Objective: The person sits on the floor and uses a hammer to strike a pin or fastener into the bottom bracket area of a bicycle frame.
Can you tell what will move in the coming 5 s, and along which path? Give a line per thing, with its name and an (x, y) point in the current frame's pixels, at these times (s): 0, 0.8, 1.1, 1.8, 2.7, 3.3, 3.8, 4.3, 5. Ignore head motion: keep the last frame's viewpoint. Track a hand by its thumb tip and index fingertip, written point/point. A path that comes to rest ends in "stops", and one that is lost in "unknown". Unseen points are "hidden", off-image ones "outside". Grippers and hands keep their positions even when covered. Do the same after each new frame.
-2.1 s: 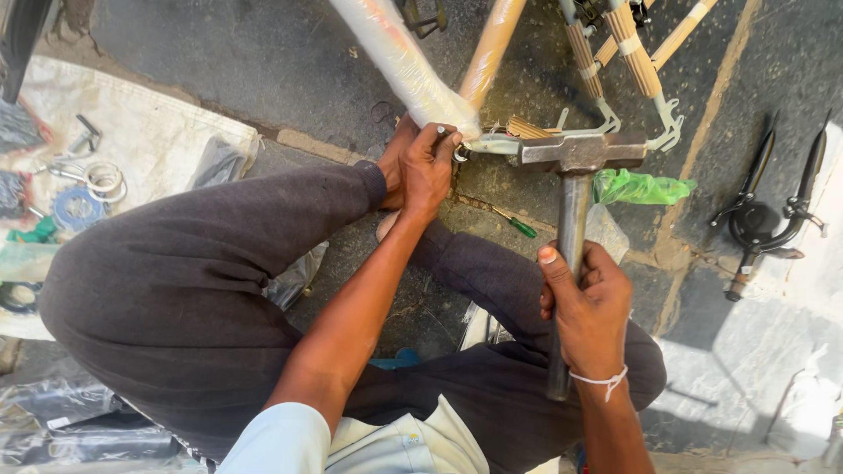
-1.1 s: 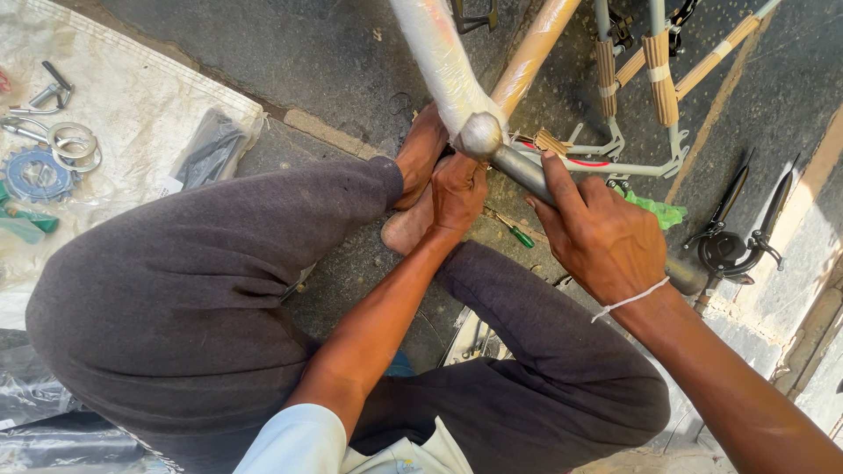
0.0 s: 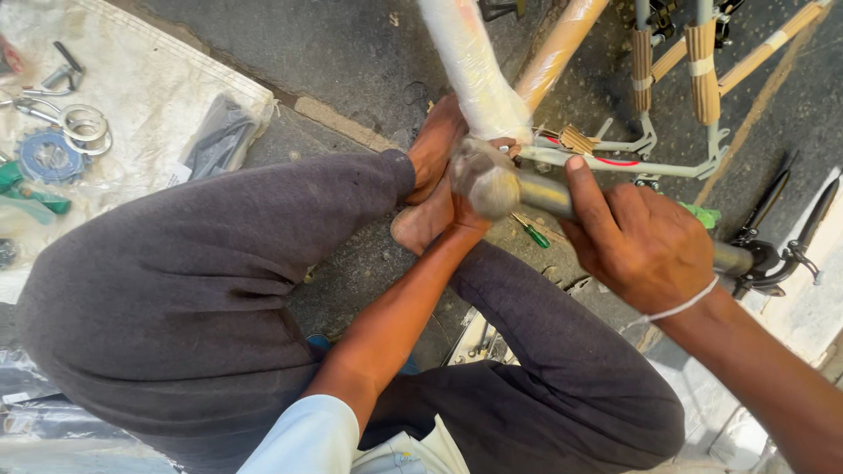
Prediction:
steel sledge hammer: (543, 194) (558, 162) (572, 169) (752, 367) (556, 348) (489, 342) (462, 313) (446, 296) (540, 348)
green-handled screwdriver: (528, 228) (528, 228) (528, 228) (528, 228) (528, 228) (528, 228) (528, 228) (528, 228) (474, 199)
thin metal punch: hidden hidden hidden (499, 143) hidden hidden (321, 256) hidden hidden
left hand: (508, 158)/(505, 159) (505, 157)/(500, 160) (507, 159)/(498, 170) (519, 137)/(517, 119) (447, 178)/(485, 129) (487, 168)/(473, 97) (395, 299)/(367, 206) (491, 244)/(510, 229) (482, 202)/(470, 195)
right hand: (550, 203)/(564, 146) (568, 194)/(579, 138) (568, 190)/(595, 127) (733, 405)/(748, 392) (500, 348)/(500, 346) (473, 356)/(469, 361) (443, 329)/(443, 335) (424, 325)/(429, 337) (525, 365)/(516, 370)

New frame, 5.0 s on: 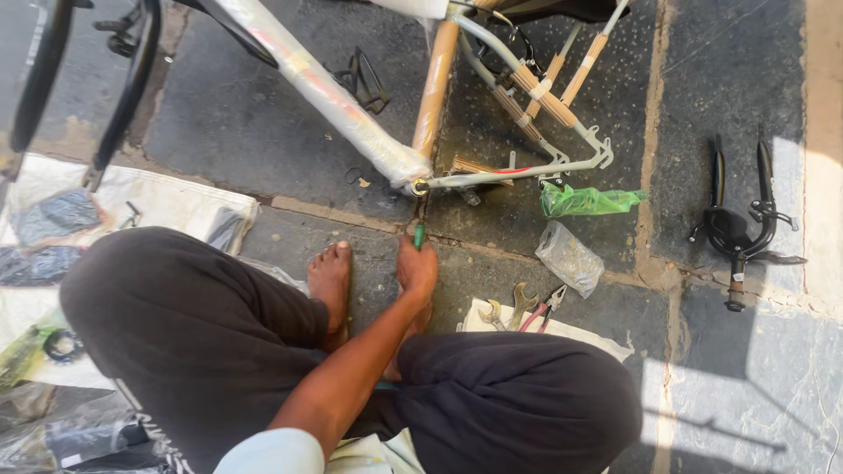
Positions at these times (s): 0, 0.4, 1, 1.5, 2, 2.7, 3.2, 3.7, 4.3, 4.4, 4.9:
steel sledge hammer: (547, 373) (618, 391) (726, 417) (719, 316) (587, 232) (477, 179) (436, 144) (399, 143) (386, 116) (388, 118) (379, 135)
green-handled screwdriver: (419, 238) (311, 244) (332, 200) (391, 151) (410, 154) (402, 159) (411, 164) (415, 165) stops
left hand: (429, 240)/(420, 239) (330, 243)/(335, 242) (330, 184)/(347, 188) (411, 145)/(408, 147) (425, 160)/(418, 154) (419, 165)/(411, 158) (420, 173)/(417, 163) (422, 178)/(421, 164) (424, 177)/(426, 158) (424, 178)/(425, 164) (424, 175)/(419, 161)
right hand: (544, 401)/(539, 411) (595, 391)/(591, 392) (684, 424)/(678, 428) (660, 338)/(664, 366) (539, 258)/(561, 269) (455, 204)/(485, 198) (433, 169)/(454, 141) (401, 155)/(401, 118) (396, 140)/(392, 102) (384, 139)/(384, 101) (379, 145)/(375, 108)

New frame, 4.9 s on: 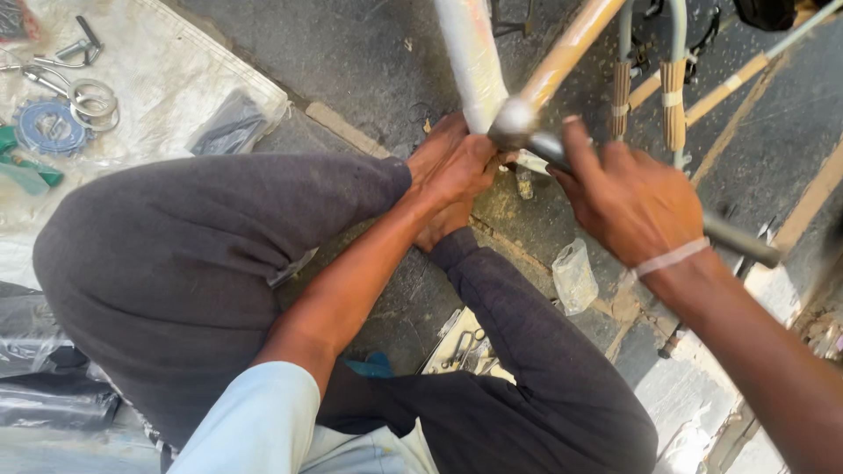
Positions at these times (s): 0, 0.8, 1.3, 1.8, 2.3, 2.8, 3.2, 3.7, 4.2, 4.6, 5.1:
steel sledge hammer: (548, 149) (590, 136) (597, 130) (571, 144) (579, 140) (550, 121) (567, 115) (593, 83) (603, 142) (570, 121) (595, 92)
right hand: (540, 161)/(563, 110) (566, 161)/(598, 103) (577, 159)/(597, 98) (568, 184)/(581, 132) (558, 148)/(581, 92) (563, 155)/(575, 108) (582, 156)/(592, 114) (596, 118)/(608, 74) (611, 180)/(620, 142) (584, 148)/(593, 98) (601, 133)/(612, 101)

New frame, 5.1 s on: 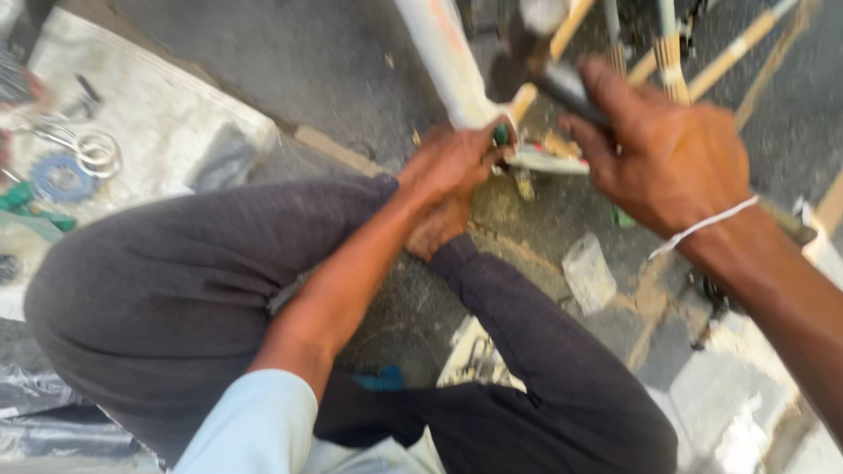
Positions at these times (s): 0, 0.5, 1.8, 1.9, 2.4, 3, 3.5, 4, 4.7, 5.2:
steel sledge hammer: (566, 87) (548, 127) (563, 87) (631, 17) (600, 82) (573, 109) (599, 41) (578, 82) (567, 103) (576, 88)
green-handled screwdriver: (501, 138) hidden (507, 133) (507, 133) (508, 133) (507, 127) (509, 129) (508, 128) (514, 134) (516, 127)
left hand: (511, 154)/(508, 142) (508, 146)/(508, 136) (514, 147)/(509, 134) (515, 148)/(510, 135) (512, 149)/(511, 129) (520, 140)/(508, 127) (522, 142)/(509, 136) (519, 144)/(508, 133) (530, 145)/(516, 131) (529, 139)/(519, 125)
right hand: (577, 128)/(586, 94) (555, 142)/(567, 101) (574, 122)/(577, 65) (595, 93)/(610, 26) (602, 118)/(606, 59) (589, 141)/(590, 102) (598, 79)/(610, 12) (598, 123)/(601, 76) (578, 117)/(589, 94) (590, 122)/(597, 66)

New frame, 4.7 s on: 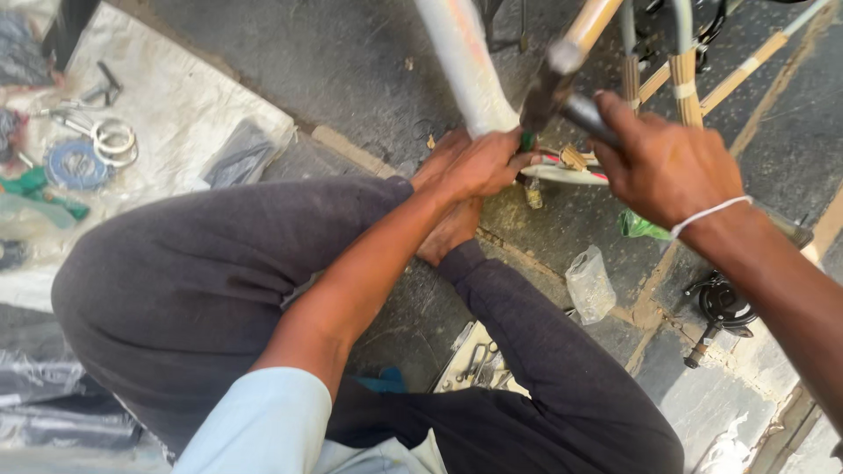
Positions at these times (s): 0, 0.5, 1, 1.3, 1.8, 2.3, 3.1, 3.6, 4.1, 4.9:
steel sledge hammer: (586, 117) (596, 104) (612, 88) (624, 92) (685, 61) (600, 112) (654, 65) (838, 40) (621, 110) (693, 78)
right hand: (597, 132)/(608, 110) (608, 138)/(619, 83) (633, 134)/(637, 88) (624, 119)/(636, 68) (654, 91)/(651, 66) (609, 128)/(615, 87) (649, 107)/(664, 52) (741, 67)/(739, 33) (637, 133)/(642, 80) (675, 113)/(698, 58)

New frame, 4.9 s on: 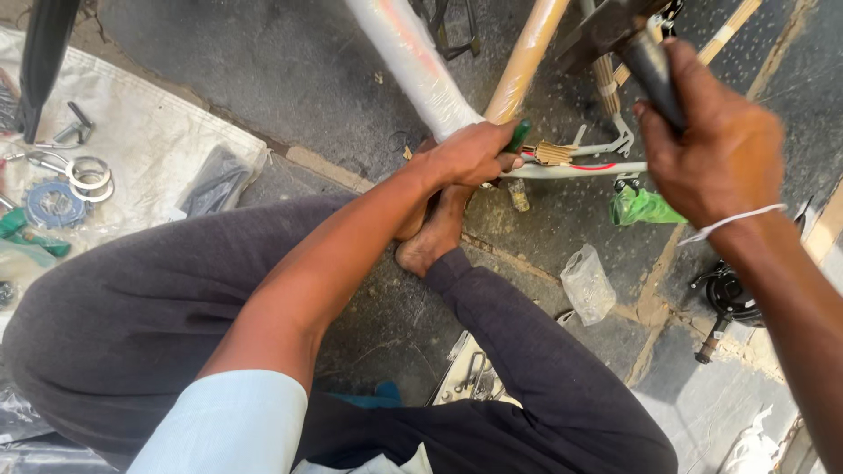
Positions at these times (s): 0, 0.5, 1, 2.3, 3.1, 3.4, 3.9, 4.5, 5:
steel sledge hammer: (652, 72) (649, 113) (646, 143) (624, 143) (615, 142) (593, 152) (597, 134) (708, 41) (611, 114)
left hand: (517, 162)/(514, 129) (518, 163)/(509, 139) (520, 162)/(513, 129) (525, 171)/(524, 151) (517, 173)/(524, 148) (538, 165)/(533, 145) (540, 150)/(537, 144) (539, 155)/(534, 155) (534, 157)/(530, 152)
right hand: (637, 109)/(655, 52) (637, 106)/(639, 49) (629, 180)/(661, 163) (603, 172)/(628, 154) (597, 170)/(618, 127) (588, 180)/(605, 137) (602, 145)/(621, 105) (656, 85)/(682, 67) (621, 115)/(642, 84)

